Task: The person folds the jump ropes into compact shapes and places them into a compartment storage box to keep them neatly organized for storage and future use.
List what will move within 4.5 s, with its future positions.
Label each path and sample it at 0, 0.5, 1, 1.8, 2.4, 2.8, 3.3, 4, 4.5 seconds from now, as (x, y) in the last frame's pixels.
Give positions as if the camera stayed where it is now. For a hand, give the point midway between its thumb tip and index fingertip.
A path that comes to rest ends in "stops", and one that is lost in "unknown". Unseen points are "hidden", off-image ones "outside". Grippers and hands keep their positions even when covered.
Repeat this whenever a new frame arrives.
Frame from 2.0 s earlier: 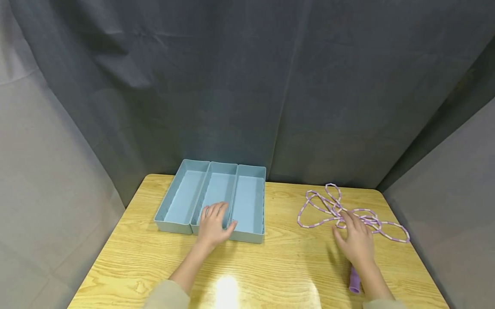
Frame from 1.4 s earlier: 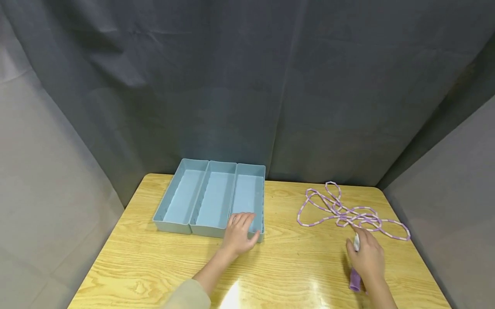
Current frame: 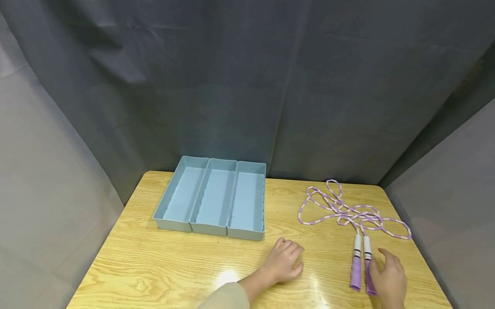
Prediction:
purple and white beaded jump rope: (358, 242) (358, 242) (358, 242) (358, 242) (360, 244) (358, 243) (355, 242) (352, 245) (348, 246)
left hand: (308, 253) (324, 266) (342, 272) (359, 285) (361, 289) (355, 284) (341, 270) (333, 261) (324, 264)
right hand: (380, 252) (382, 256) (381, 260) (379, 264) (377, 264) (376, 266) (375, 265) stops

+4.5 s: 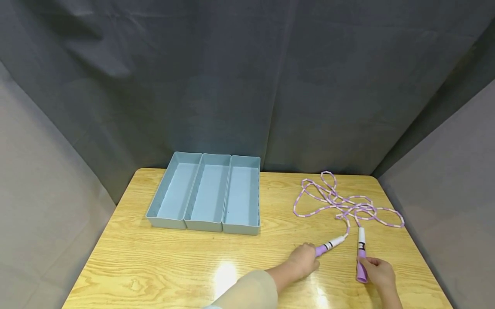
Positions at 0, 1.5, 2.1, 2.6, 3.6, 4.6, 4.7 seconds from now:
purple and white beaded jump rope: (343, 239) (341, 230) (341, 231) (342, 232) (340, 238) (328, 231) (326, 230)
left hand: (320, 256) (331, 252) (332, 253) (332, 253) (329, 262) (316, 253) (314, 251)
right hand: (366, 256) (353, 249) (353, 243) (352, 240) unknown

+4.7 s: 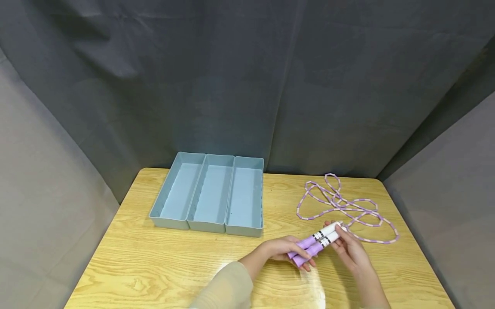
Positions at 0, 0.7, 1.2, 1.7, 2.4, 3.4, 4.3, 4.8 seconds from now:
purple and white beaded jump rope: (330, 233) (320, 225) (312, 210) (308, 206) (304, 200) (295, 188) (281, 175) (278, 175)
left hand: (317, 255) (304, 245) (295, 234) (290, 229) (286, 224) (287, 213) (281, 202) (277, 202)
right hand: (339, 224) (328, 216) (329, 214) (328, 204) (321, 203) (313, 208) (304, 213) (304, 214)

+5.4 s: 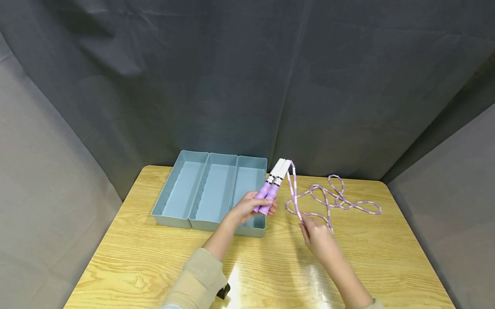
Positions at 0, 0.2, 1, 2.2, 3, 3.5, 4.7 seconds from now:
purple and white beaded jump rope: (278, 175) (278, 177) (287, 190) (287, 220) stops
left hand: (279, 201) (279, 202) (282, 213) (283, 228) (283, 225) (280, 224) (270, 227)
right hand: (306, 218) (305, 217) (301, 215) (290, 213) (285, 214) (284, 213) (295, 206)

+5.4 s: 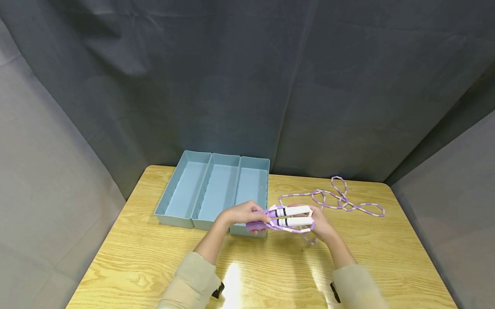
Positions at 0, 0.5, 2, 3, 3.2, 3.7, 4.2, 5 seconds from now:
purple and white beaded jump rope: (287, 217) (285, 203) (275, 189) (276, 191) (278, 195) (277, 203) (277, 210) (282, 229)
left hand: (274, 223) (274, 213) (271, 201) (271, 203) (271, 206) (270, 212) (266, 217) (266, 230)

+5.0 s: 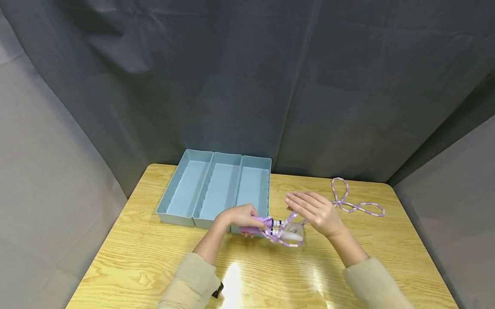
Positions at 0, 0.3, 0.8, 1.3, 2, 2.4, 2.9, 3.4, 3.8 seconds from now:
purple and white beaded jump rope: (283, 229) (286, 237) (291, 244) (294, 240) (293, 225) (290, 213) (283, 201) (277, 194) (275, 188)
left hand: (267, 230) (271, 236) (274, 240) (276, 238) (277, 229) (277, 222) (273, 212) (271, 207) (271, 202)
right hand: (296, 200) (290, 201) (290, 201) (290, 205) (286, 208) unknown

